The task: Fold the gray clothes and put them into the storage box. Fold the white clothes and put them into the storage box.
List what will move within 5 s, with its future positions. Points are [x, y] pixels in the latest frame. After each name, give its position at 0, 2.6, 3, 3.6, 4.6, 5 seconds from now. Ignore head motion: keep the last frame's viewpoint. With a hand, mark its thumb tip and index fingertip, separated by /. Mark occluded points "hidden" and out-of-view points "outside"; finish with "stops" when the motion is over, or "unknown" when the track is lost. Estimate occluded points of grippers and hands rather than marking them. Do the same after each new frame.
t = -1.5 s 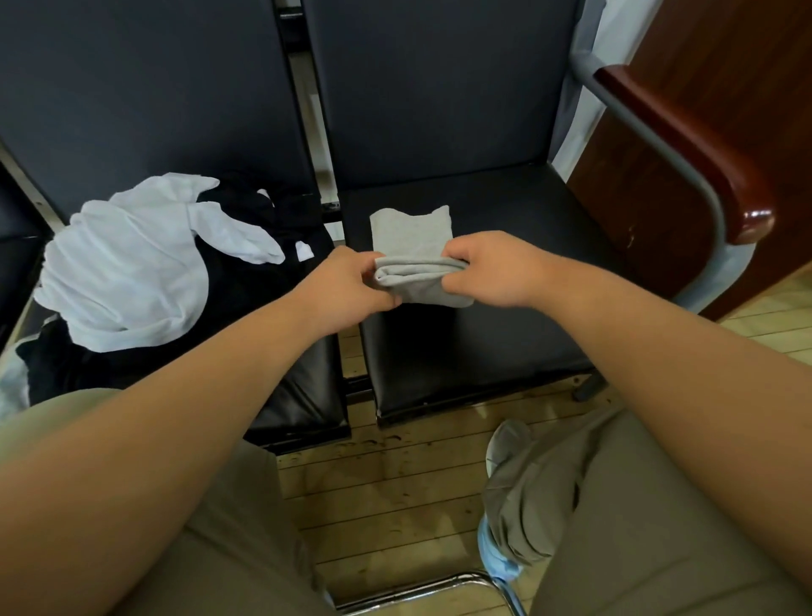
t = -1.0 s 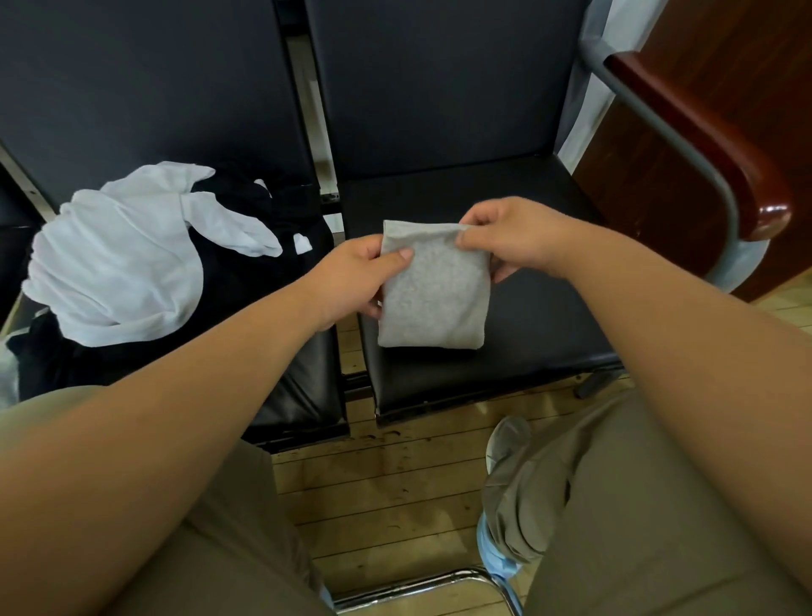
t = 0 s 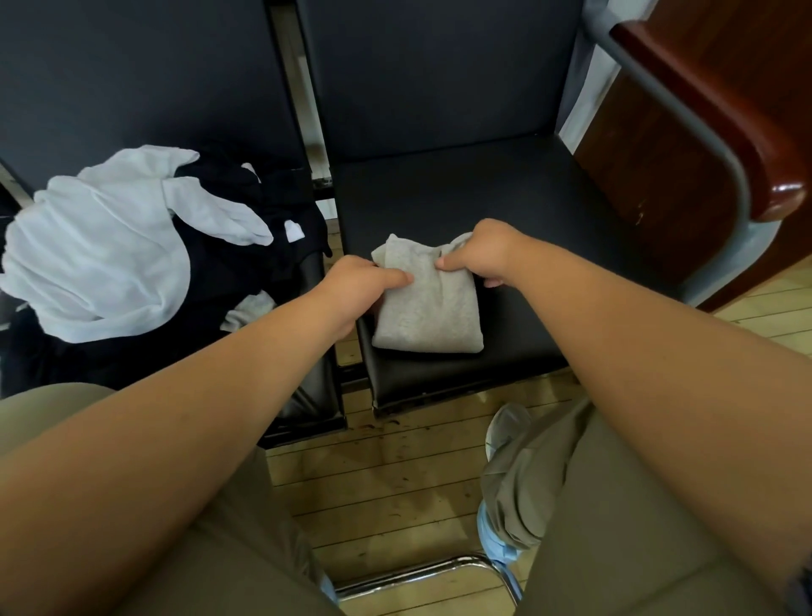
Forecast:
folded gray garment: [428, 298] outside outside hidden hidden hidden
white tank top: [104, 248] [104, 248] [104, 248] [104, 248] [141, 216] [166, 260]
right hand: [436, 266]/[455, 259] outside [798, 199]/[760, 211] [262, 213]/[271, 235] [201, 226]/[197, 161] [210, 161]/[214, 175]

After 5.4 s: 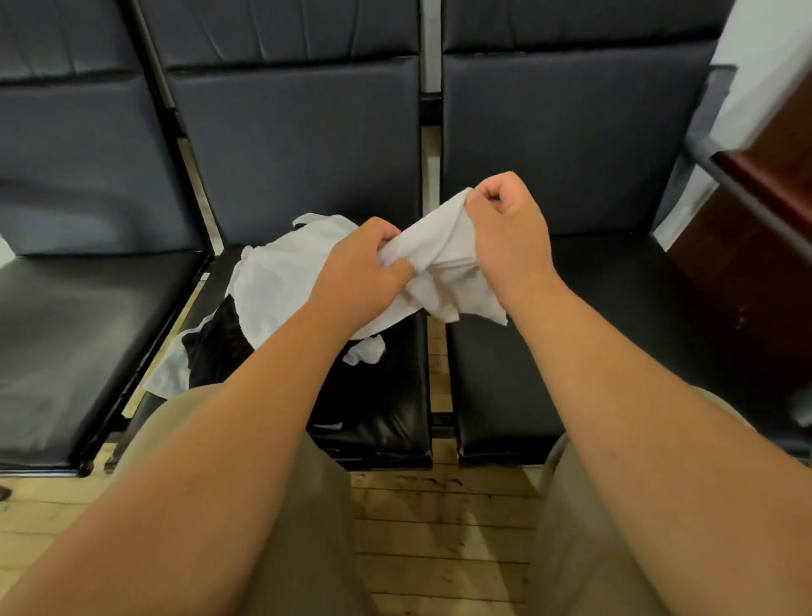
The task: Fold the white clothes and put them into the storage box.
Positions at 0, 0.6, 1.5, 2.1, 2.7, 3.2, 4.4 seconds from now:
white tank top: [406, 260] [510, 309] [518, 322] [504, 331] [497, 335] [484, 297] [610, 374]
left hand: [406, 261]/[402, 244] [477, 288]/[468, 286] [477, 238]/[488, 244] [480, 261]/[466, 283] [498, 261]/[488, 280] [469, 257]/[460, 268] [586, 317]/[574, 337]
right hand: [481, 198]/[476, 206] [649, 196]/[638, 197] [654, 256]/[654, 268] [594, 248]/[588, 255] [549, 296]/[564, 287] [609, 239]/[608, 232] outside

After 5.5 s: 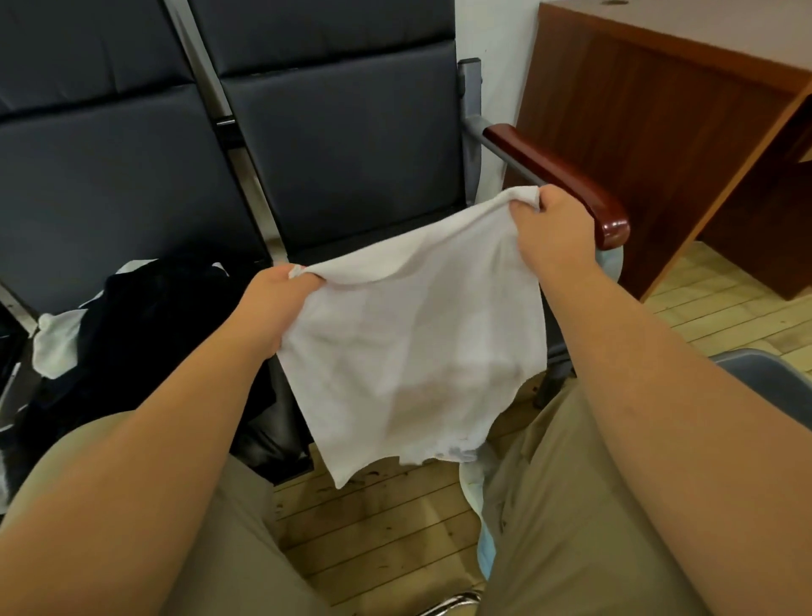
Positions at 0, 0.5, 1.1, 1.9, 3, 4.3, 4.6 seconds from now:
white tank top: [419, 343] [434, 321] [426, 326] [423, 333] [423, 331] [420, 310] [418, 313]
left hand: [328, 277]/[323, 289] [319, 233]/[320, 237] [327, 272]/[314, 275] [372, 293]/[350, 278] [370, 278]/[346, 261] [397, 328]/[380, 301] [436, 379]/[438, 394]
right hand: [529, 193]/[525, 205] [556, 171]/[559, 158] [504, 220]/[504, 207] [442, 233]/[442, 217] [432, 255]/[444, 237] [473, 257]/[479, 253] [523, 333]/[527, 332]

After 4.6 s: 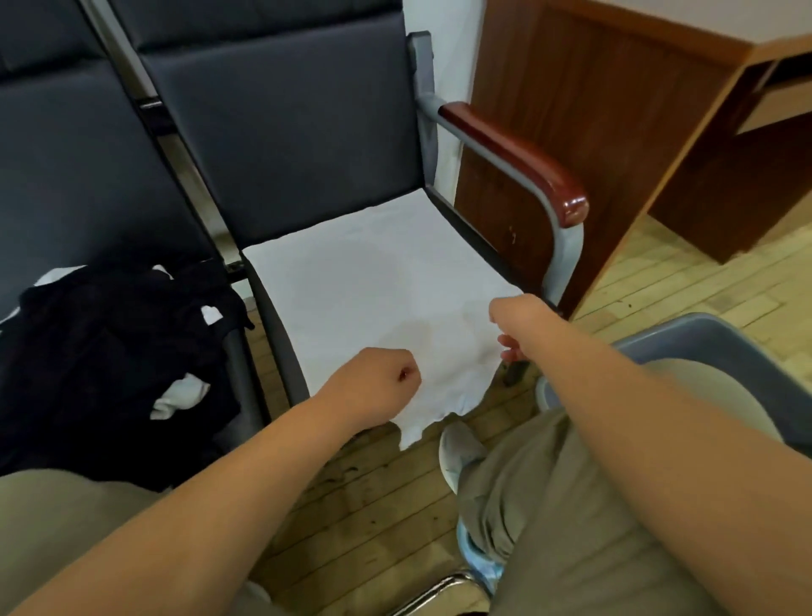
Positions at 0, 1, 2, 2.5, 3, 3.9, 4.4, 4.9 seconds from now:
white tank top: [387, 305] [392, 317] [389, 319] [384, 281] [377, 272] [373, 266] [369, 267] [365, 266]
left hand: [411, 372]/[414, 387] [431, 441]/[422, 441] [428, 395]/[432, 400] [364, 272]/[368, 275] [326, 256]/[326, 251] [305, 319]/[295, 310] [304, 317]/[293, 314] [324, 325]/[330, 318]
right hand: [494, 316]/[497, 315] [481, 397]/[496, 387] [490, 333]/[505, 334] [449, 223]/[457, 227] [406, 218]/[405, 222] [437, 242]/[439, 242] [460, 251]/[470, 234] [414, 280]/[423, 270]

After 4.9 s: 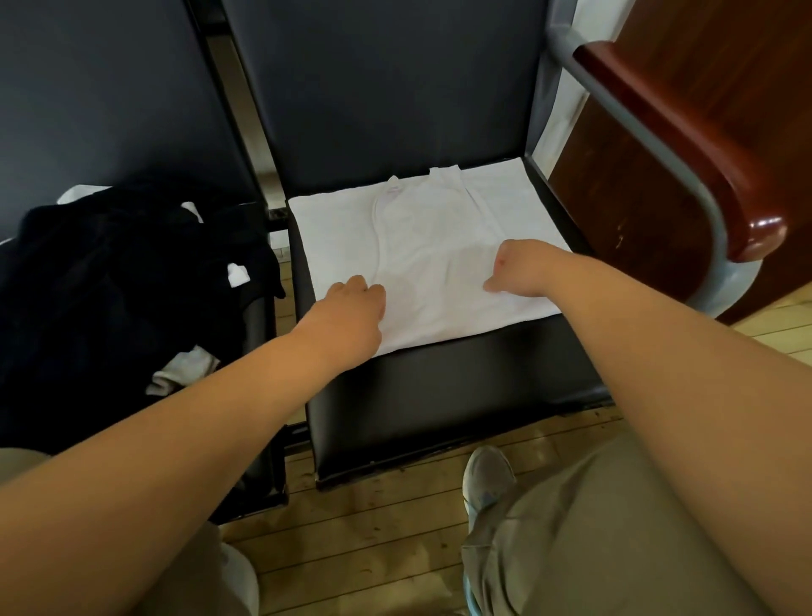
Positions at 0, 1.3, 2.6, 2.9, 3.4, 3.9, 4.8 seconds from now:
white tank top: [431, 257] [436, 311] [421, 296] [426, 293] [401, 305] [425, 308] [447, 315]
left hand: [364, 321]/[374, 311] [349, 216]/[345, 210] [330, 365]/[307, 373] [342, 380]/[311, 378] [294, 374]/[300, 361] [370, 361]/[370, 301] [401, 385]/[392, 301]
right hand: [488, 284]/[502, 272] [478, 240]/[476, 248] [296, 259]/[312, 270] [286, 279]/[308, 240] [298, 219]/[278, 218] [362, 191]/[350, 167] [422, 245]/[416, 247]

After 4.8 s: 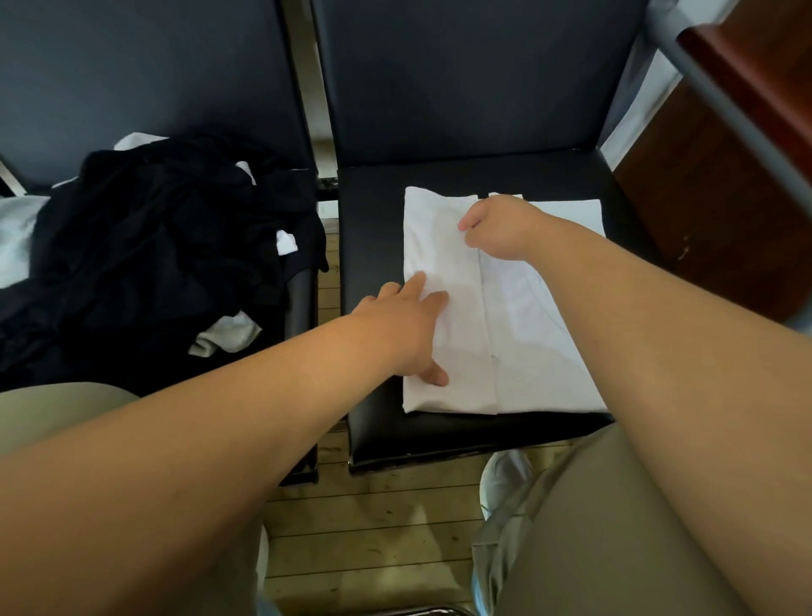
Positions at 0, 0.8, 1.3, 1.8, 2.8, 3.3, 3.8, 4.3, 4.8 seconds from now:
white tank top: [501, 311] [453, 288] [455, 286] [461, 286] [417, 273] [395, 278] [408, 280] [409, 269] [431, 324]
left hand: [445, 379]/[443, 289] [510, 408]/[518, 381] [518, 376]/[532, 366] [560, 428]/[543, 382] [343, 325]/[370, 336] [326, 314]/[320, 308] [362, 328]/[338, 299] [379, 295]/[381, 295] [392, 333]/[376, 324]
right hand: [482, 234]/[473, 235] [557, 220]/[557, 213] [570, 237]/[581, 232] [569, 228]/[572, 228] [472, 171]/[472, 156] [428, 184]/[421, 170] [423, 348]/[409, 340] [457, 319]/[453, 335] [482, 347]/[485, 354]

